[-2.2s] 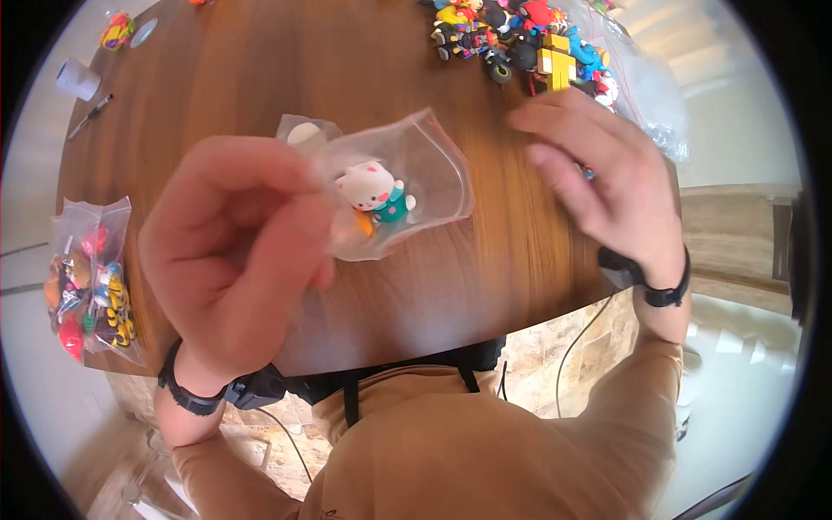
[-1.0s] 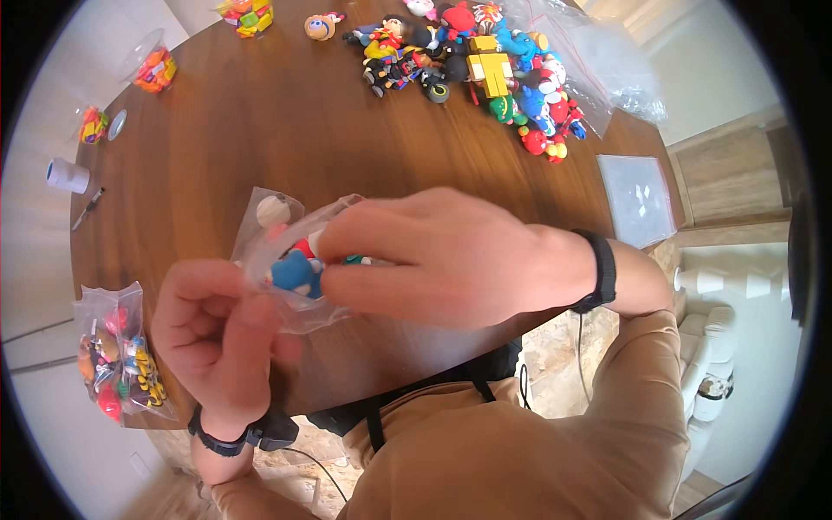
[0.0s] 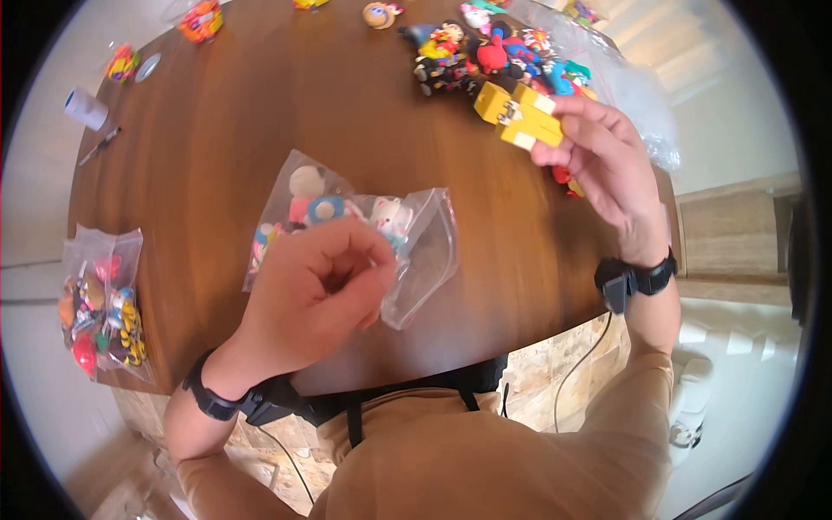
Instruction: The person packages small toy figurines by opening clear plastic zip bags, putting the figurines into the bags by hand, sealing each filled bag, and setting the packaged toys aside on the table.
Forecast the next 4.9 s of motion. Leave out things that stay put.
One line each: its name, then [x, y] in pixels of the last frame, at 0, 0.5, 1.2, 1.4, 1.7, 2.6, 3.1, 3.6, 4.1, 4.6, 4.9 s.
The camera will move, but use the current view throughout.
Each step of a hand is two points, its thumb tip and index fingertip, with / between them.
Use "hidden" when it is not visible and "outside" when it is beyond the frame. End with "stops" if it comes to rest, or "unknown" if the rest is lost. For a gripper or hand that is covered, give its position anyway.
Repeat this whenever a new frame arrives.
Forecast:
clear zip bag of figurines: [358, 221] [307, 204] [306, 206] [300, 207] [297, 207] [323, 234] [386, 233] [410, 168] [406, 210] [477, 165] [501, 144]
blue figurine: [328, 213] [318, 211] [304, 207] [301, 207] [299, 208] [338, 270] [388, 341] [425, 251] hidden hidden hidden
yellow blocky figurine: [520, 116] [429, 214] [417, 237] [414, 239] [414, 241] [370, 239] [326, 245] [421, 189] [412, 226] [489, 221] [506, 210]
left hand: [384, 276]/[382, 273] [380, 266]/[372, 224] [370, 251]/[389, 210] [365, 245]/[391, 215] [358, 236]/[393, 220] [340, 261]/[338, 270] [274, 134]/[280, 117] [320, 117]/[337, 101] [312, 192]/[313, 189] [286, 182]/[286, 181] [294, 179]/[324, 161]
right hand: [571, 120]/[542, 104] [484, 219]/[449, 190] [454, 268]/[421, 224] [456, 267]/[420, 226] [454, 265]/[418, 225] [412, 303]/[379, 268] [424, 90]/[404, 70] [525, 152]/[514, 137] [545, 186]/[554, 172] [596, 171]/[618, 152] [604, 145]/[621, 124]

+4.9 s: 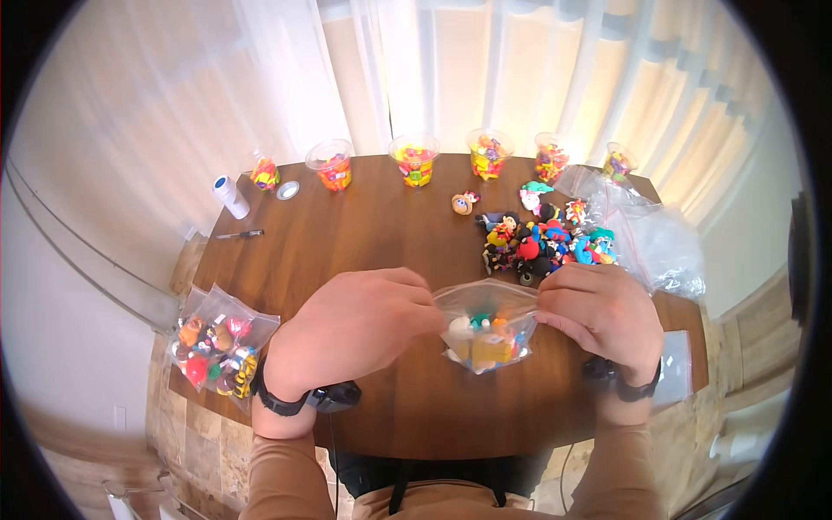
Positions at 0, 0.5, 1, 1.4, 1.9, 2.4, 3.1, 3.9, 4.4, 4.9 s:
clear zip bag of figurines: [489, 326] [477, 319] [457, 312] [435, 282] [483, 296] [475, 294] [460, 278] [466, 282] [462, 282] [471, 296]
yellow blocky figurine: [489, 351] [473, 339] [441, 330] [427, 299] [443, 305] [455, 310] hidden hidden hidden hidden
left hand: [414, 330]/[426, 327] [423, 319]/[422, 313] [393, 316]/[399, 308] [386, 278]/[389, 268] [432, 274]/[438, 264] [449, 295]/[453, 286] [457, 291]/[460, 284] [461, 287]/[462, 280] [463, 282]/[464, 275] [479, 279]/[481, 270]
right hand: [542, 321]/[551, 310] [543, 319]/[560, 309] [523, 317]/[535, 302] [511, 289]/[520, 277] [500, 304]/[502, 293] [559, 288]/[556, 283] [517, 280]/[512, 273] [520, 281]/[515, 275] unknown

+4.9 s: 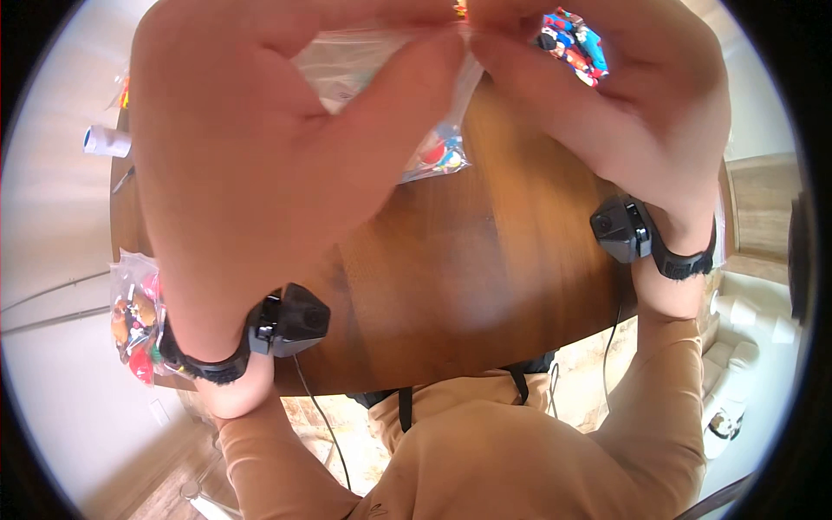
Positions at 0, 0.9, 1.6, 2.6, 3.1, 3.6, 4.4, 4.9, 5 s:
clear zip bag of figurines: [422, 110] [388, 140] [414, 118] [421, 121] [372, 97] [357, 102] [392, 114] [390, 134] [387, 125]
yellow blocky figurine: hidden hidden hidden hidden [364, 149] [366, 152] [402, 178] [403, 198] [402, 189]
left hand: [434, 63]/[434, 40] [374, 18]/outside [437, 24]/[430, 2] [403, 16]/outside [319, 48]/[313, 2] [239, 110]/[245, 80] [240, 141]/[233, 111] [229, 140]/[217, 111] [229, 142]/[212, 112]
right hand: [505, 45]/[501, 26] [505, 47]/[482, 27] [498, 38]/[483, 21] [475, 23]/[480, 0] [500, 29]/[484, 9] [505, 26]/outside [554, 96]/[560, 65] [577, 114]/[602, 74] [567, 112]/[603, 68]

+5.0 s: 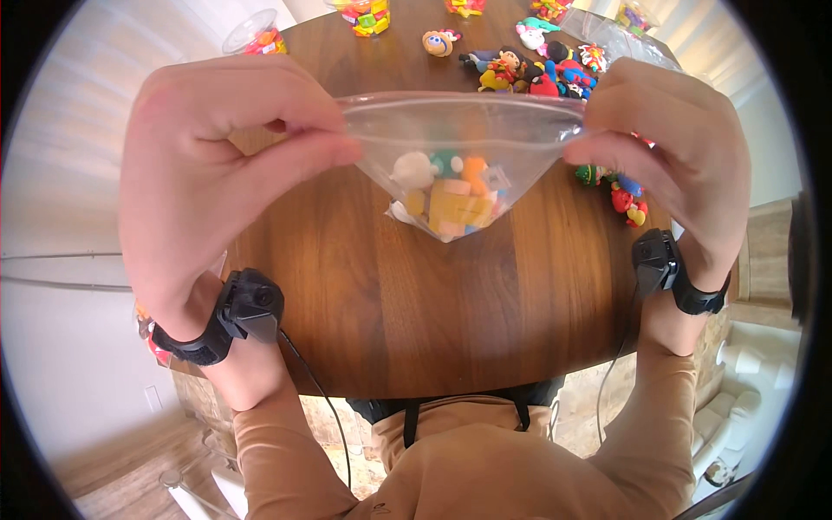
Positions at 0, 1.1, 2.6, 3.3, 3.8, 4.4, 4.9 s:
clear zip bag of figurines: [452, 162] [448, 142] [465, 165] [463, 168] [482, 195] [455, 180] [459, 189]
yellow blocky figurine: [458, 208] hidden hidden hidden hidden [429, 210] [432, 211]
left hand: [328, 152]/[321, 126] [444, 122]/[454, 65] [479, 150]/[483, 137] [475, 150]/[501, 136] [464, 153]/[488, 139] [396, 138]/[401, 123] [464, 144]/[462, 130]
right hand: [575, 164]/[602, 132] [563, 137]/[562, 117] [566, 158]/[567, 149] [557, 153]/[562, 151] [552, 163]/[566, 159] [558, 157]/[564, 151] [563, 156]/[558, 143]

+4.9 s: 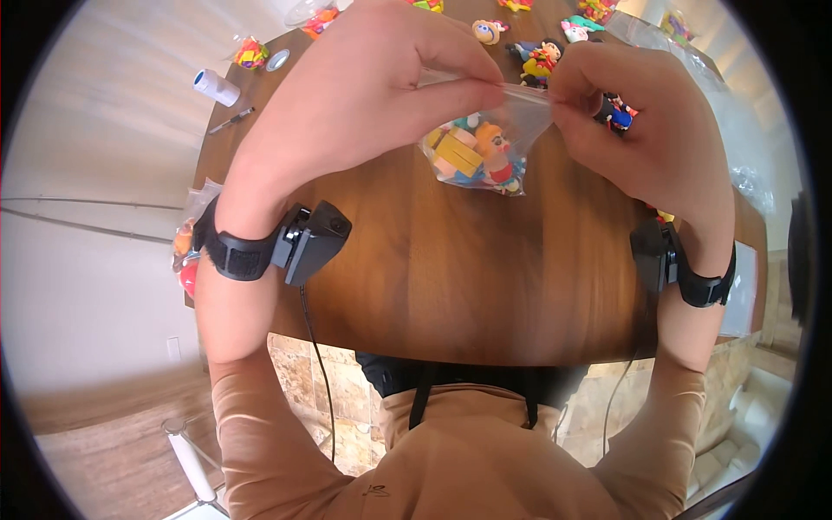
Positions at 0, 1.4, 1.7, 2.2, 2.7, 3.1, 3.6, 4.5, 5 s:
clear zip bag of figurines: [481, 136] [475, 145] [474, 146] [478, 155] [481, 152] [488, 160] [492, 157] [481, 160] [486, 167]
yellow blocky figurine: [455, 153] [452, 158] [452, 161] [453, 166] [455, 165] hidden hidden [461, 177] [461, 185]
left hand: [485, 97]/[485, 86] [469, 94]/[470, 85] [467, 92]/[465, 88] [496, 101]/[500, 94] [491, 99]/[499, 87] [507, 103]/[517, 90] [503, 110]/[516, 96] [484, 121]/[492, 105] [496, 127]/[498, 111]
right hand: [577, 116]/[571, 102] [544, 104]/[551, 105] [543, 104]/[548, 102] [545, 109]/[552, 105] [543, 111]/[549, 106] [539, 110]/[542, 101] [541, 114]/[544, 105] [540, 121]/[551, 118] [539, 134]/[554, 131]

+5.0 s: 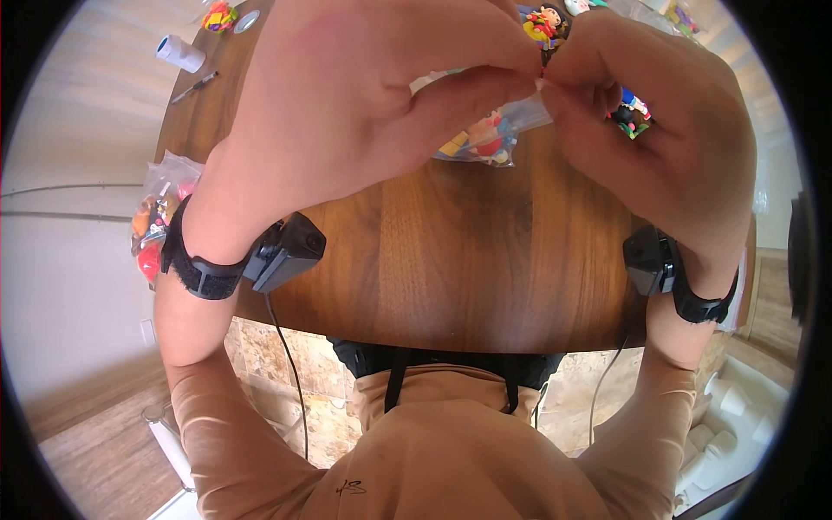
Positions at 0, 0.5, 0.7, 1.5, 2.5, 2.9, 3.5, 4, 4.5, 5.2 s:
clear zip bag of figurines: [487, 123] [469, 104] [458, 97] [450, 88] [505, 83] [308, 113] [155, 202] [167, 218] stops
yellow blocky figurine: [454, 144] [438, 124] [439, 124] [437, 117] [484, 109] [284, 122] [157, 179] hidden hidden hidden
empty clear zip bag: hidden hidden hidden hidden hidden hidden hidden [715, 270] [715, 270] [767, 262]
left hand: [503, 75]/[508, 54] [432, 46]/[444, 32] [388, 31]/[393, 21] [314, 23]/[310, 17] [488, 152]/[495, 75] [286, 149]/[300, 91] [152, 210]/[124, 169] [123, 187]/[103, 147] [351, 150]/[352, 124] [330, 141]/[338, 122]
right hand: [558, 88]/[580, 85] [570, 82]/[581, 82] [603, 125]/[596, 95] [621, 109]/[619, 95] [635, 39]/[622, 16] [682, 26]/outside [662, 37]/[638, 5] unknown

